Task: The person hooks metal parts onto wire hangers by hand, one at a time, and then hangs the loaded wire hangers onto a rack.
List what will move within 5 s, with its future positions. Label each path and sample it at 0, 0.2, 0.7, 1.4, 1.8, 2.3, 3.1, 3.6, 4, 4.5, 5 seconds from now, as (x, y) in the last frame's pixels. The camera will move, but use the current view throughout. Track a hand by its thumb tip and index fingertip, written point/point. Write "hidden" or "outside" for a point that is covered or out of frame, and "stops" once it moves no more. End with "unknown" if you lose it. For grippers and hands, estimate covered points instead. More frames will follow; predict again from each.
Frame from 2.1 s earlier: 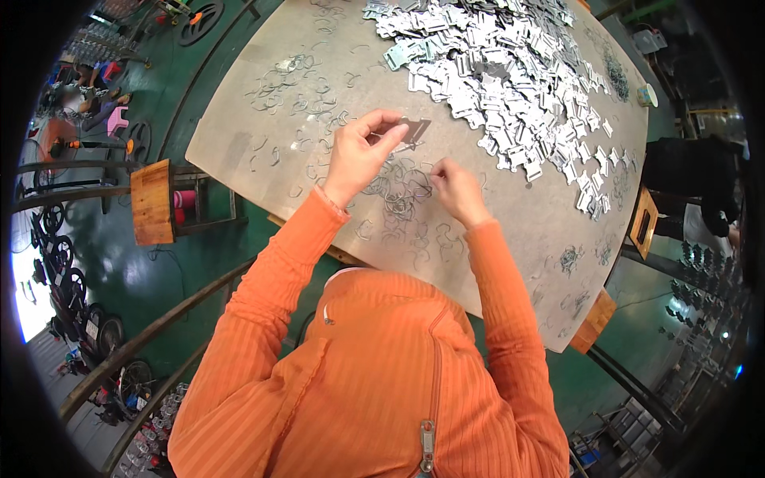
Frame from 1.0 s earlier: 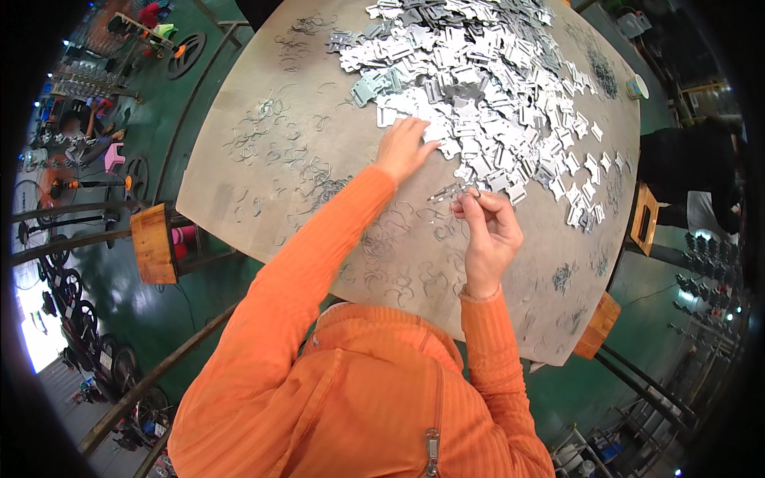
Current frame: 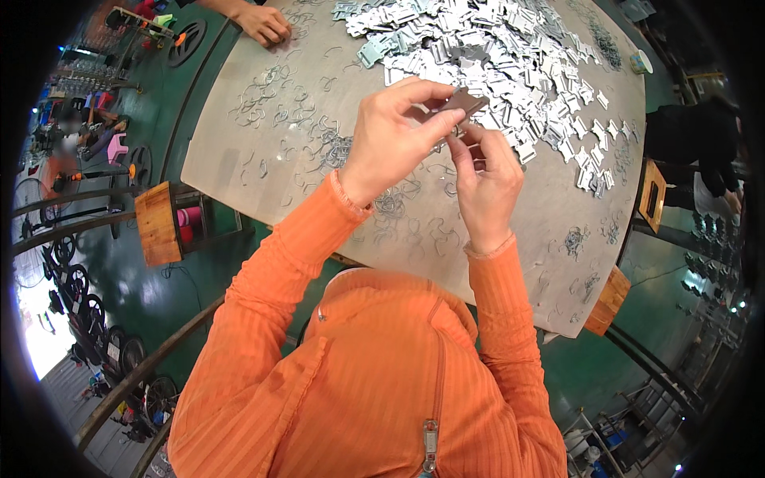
chain of metal plates on wire hooks: (445, 140) (423, 133) (353, 102) (365, 120) (428, 140) (469, 114) (439, 107) (407, 129) (408, 143) (391, 122) (387, 128)
slotted metal plate: (464, 105) (435, 89) (355, 56) (372, 80) (427, 122) (464, 108) (450, 105) (409, 125) (413, 135) (402, 111) (391, 115)
slotted metal plate: hidden hidden hidden hidden hidden hidden (353, 62) (406, 64) (422, 74) (423, 57) (397, 60)
curved wire hook: hidden hidden (451, 180) (413, 178) (448, 115) (480, 97) (483, 100) (429, 108) (430, 111) (421, 94) (400, 94)
left hand: (456, 115)/(452, 98) (428, 100)/(421, 81) (347, 67)/(343, 53) (362, 90)/(358, 77) (416, 131)/(421, 116) (445, 119)/(454, 103) (348, 66)/(343, 59) (398, 66)/(388, 62) (415, 81)/(395, 75) (410, 72)/(397, 61) (385, 70)/(372, 62)
right hand: (454, 137)/(464, 134) (440, 167)/(455, 156) (455, 191)/(450, 184) (413, 177)/(417, 180) (462, 119)/(474, 110) (492, 101)/(505, 103) (485, 117)/(510, 118) (438, 119)/(453, 122) (442, 121)/(459, 129) (406, 207)/(410, 201) (393, 217)/(399, 214)

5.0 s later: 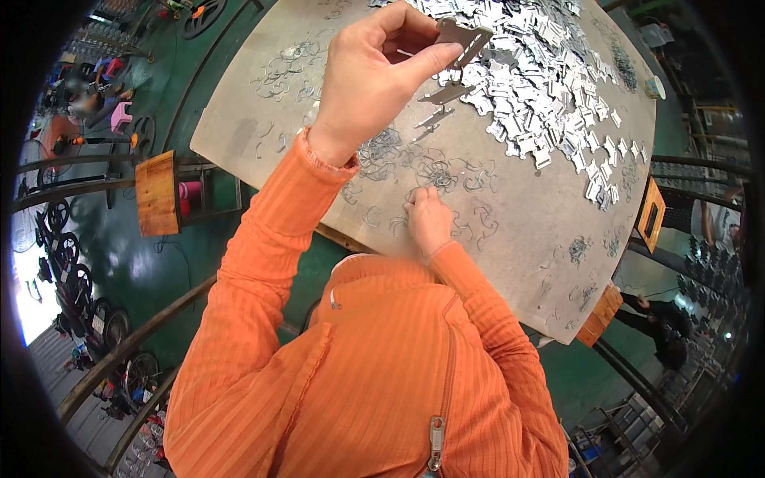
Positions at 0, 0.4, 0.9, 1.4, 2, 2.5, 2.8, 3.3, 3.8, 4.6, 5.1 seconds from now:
chain of metal plates on wire hooks: (442, 105) (446, 108) (513, 90) (539, 97) (551, 74) (533, 101) (518, 106) (524, 118) (495, 97) (492, 100) (519, 96)
slotted metal plate: (463, 43) (475, 62) (507, 83) (563, 86) (576, 80) (544, 95) (530, 95) (543, 91) (525, 69) (519, 64) (543, 79)
slotted metal plate: hidden hidden hidden hidden (440, 59) (466, 18) (555, 23) (604, 25) (589, 27) (575, 13) (596, 35)
curved wire hook: hidden (434, 188) (491, 151) (605, 80) (618, 88) (576, 81) (562, 77) (568, 70) (556, 46) (552, 37) hidden
curved wire hook: hidden hidden hidden hidden hidden hidden hidden hidden hidden (432, 188) (649, 83)
left hand: (450, 51)/(437, 41) (465, 67)/(450, 59) (494, 92)/(488, 84) (491, 64)/(501, 38) (440, 73)/(439, 53) (471, 13)/(469, 4) (564, 11)/outside (613, 22)/outside (614, 9)/outside outside (589, 22)/(581, 7)
right hand: (408, 204)/(414, 202) (434, 184)/(436, 185) unknown

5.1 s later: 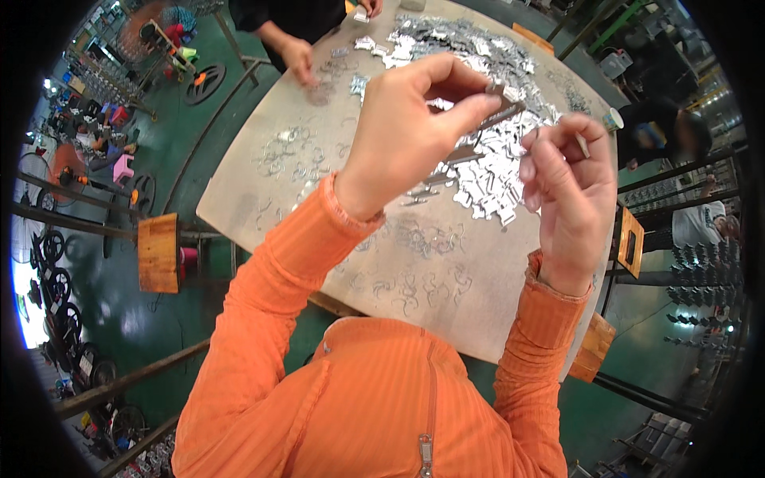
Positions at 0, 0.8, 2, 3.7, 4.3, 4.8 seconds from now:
chain of metal plates on wire hooks: (445, 170) (530, 94) (521, 138) (443, 158) (502, 142) (499, 156)
slotted metal plate: (496, 110) (526, 91) (548, 127) (485, 115) (519, 122) hidden
slotted metal plate: hidden hidden (458, 100) hidden (565, 66) (604, 34)
curved wire hook: (537, 131) (547, 89) (582, 114) hidden hidden hidden
curved wire hook: hidden hidden hidden (400, 270) (600, 60) (632, 12)
left hand: (489, 102)/(485, 91) (519, 102)/(514, 87) (459, 100)/(456, 96) (538, 31)/(527, 47) (564, 69)/(557, 56) (601, 54)/(598, 32)
right hand: (543, 144)/(554, 124) (566, 89)/(580, 91) (582, 128)/(610, 137) (400, 279)/(402, 275) (629, 56)/(628, 57) (649, 33)/(654, 35)

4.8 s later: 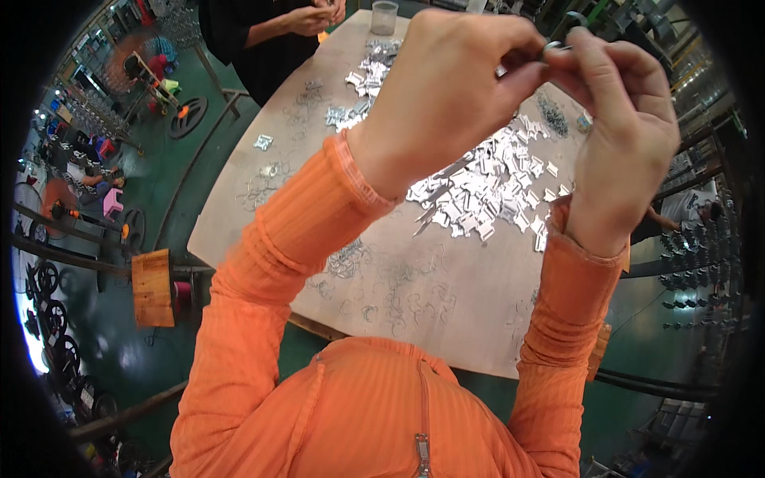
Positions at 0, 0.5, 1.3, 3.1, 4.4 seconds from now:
chain of metal plates on wire hooks: (448, 191) (509, 174) (497, 164) (200, 411) outside
slotted metal plate: (544, 54) (533, 130) (556, 103) hidden hidden
slotted metal plate: hidden (398, 176) outside hidden outside
curved wire hook: (571, 24) (645, 59) (592, 71) hidden hidden
curved wire hook: hidden hidden hidden (409, 242) outside
left hand: (542, 76)/(539, 52) (404, 183)/(398, 167) outside unknown
right hand: (590, 43)/(597, 43) (666, 37)/(670, 61) (605, 82)/(630, 96) (407, 236)/(404, 233) outside

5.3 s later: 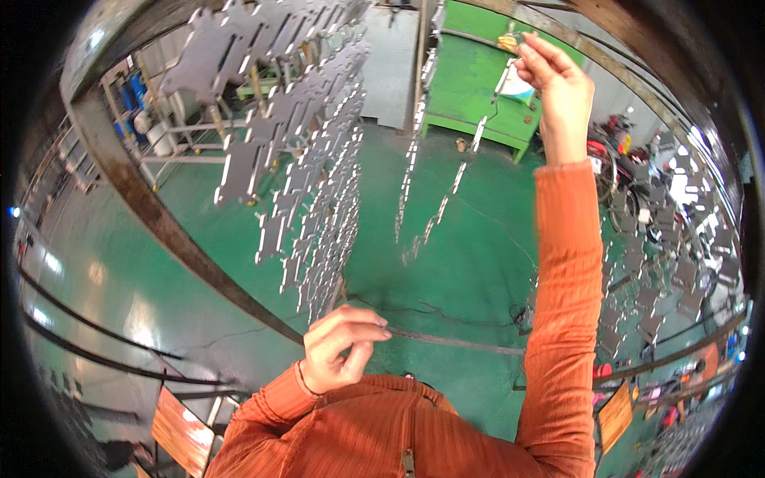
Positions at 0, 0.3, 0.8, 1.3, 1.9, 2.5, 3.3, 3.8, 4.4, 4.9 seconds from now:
chain of metal plates on wire hooks: (469, 155) (450, 143) (422, 148) (417, 156) hidden hidden hidden hidden hidden hidden
curved wire hook: (516, 45) (481, 17) hidden hidden hidden hidden hidden hidden hidden hidden
left hand: (369, 333)/(386, 333) (364, 337)/(381, 334) (357, 344)/(371, 340) (418, 377)/(431, 377) (452, 472)/(456, 477) outside outside outside outside outside
right hand: (529, 48)/(528, 37) (488, 6)/(486, 0) outside (474, 18)/(483, 12) (470, 474)/(472, 471) outside outside outside outside outside

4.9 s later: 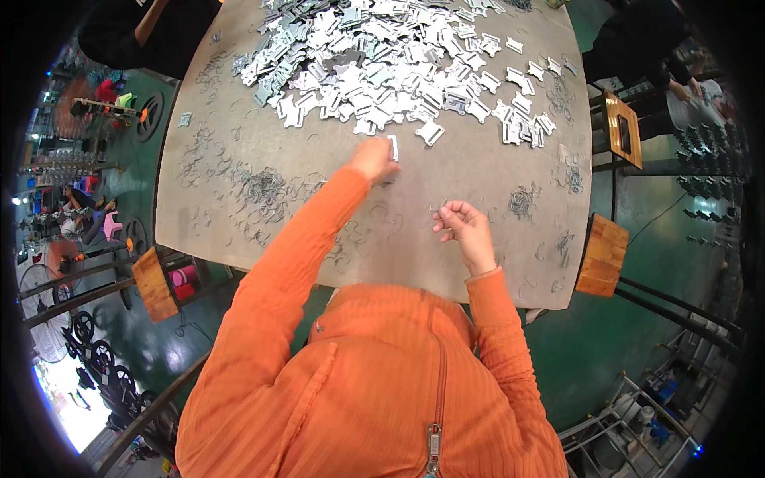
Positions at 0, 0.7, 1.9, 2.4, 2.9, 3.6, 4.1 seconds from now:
slotted metal plate: (388, 148) (409, 205) (425, 175) (422, 182) (442, 172) (399, 180) (409, 181)
slotted metal plate: hidden hidden (432, 149) (420, 155) (425, 163) (398, 171) (407, 176)
curved wire hook: (435, 212) (430, 202) (436, 171) (431, 177) hidden hidden hidden
left hand: (392, 170)/(386, 157) (409, 209)/(411, 199) (434, 158)/(428, 145) (422, 161)/(417, 149) (424, 171)/(421, 163) (389, 177)/(386, 168) (403, 185)/(404, 171)
right hand: (442, 210)/(440, 211) (442, 196)/(437, 199) (439, 178)/(443, 178) (436, 184)/(441, 184) (450, 188)/(457, 186) (437, 176)/(442, 171) (429, 174)/(439, 173)

